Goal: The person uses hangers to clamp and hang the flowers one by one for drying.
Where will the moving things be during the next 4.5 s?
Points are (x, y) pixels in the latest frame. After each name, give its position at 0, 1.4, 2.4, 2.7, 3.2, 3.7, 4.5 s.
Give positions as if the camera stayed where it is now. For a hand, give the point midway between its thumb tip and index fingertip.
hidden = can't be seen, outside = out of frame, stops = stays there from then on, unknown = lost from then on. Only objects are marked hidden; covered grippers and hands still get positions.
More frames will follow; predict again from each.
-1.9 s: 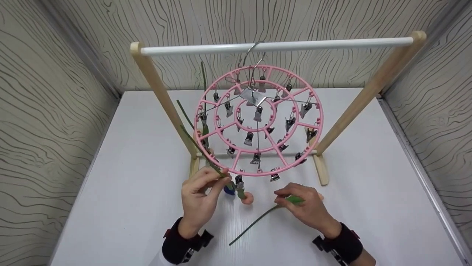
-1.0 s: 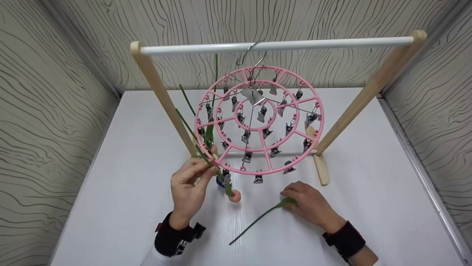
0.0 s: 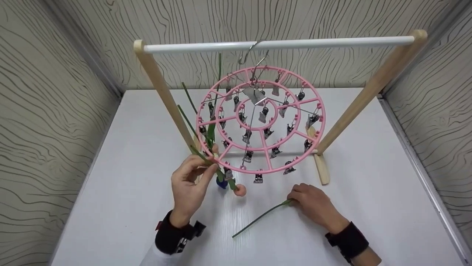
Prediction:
peach tulip with green stem: (221, 174) (211, 160) stops
peach tulip with green stem: (280, 205) (267, 199) (257, 193) (256, 193) (248, 190) (247, 188) hidden
left hand: (221, 170) (233, 189) (254, 197) (254, 195) (246, 191) (246, 189) unknown
right hand: (295, 209) (282, 210) (269, 205) (268, 207) (268, 201) (264, 185) unknown

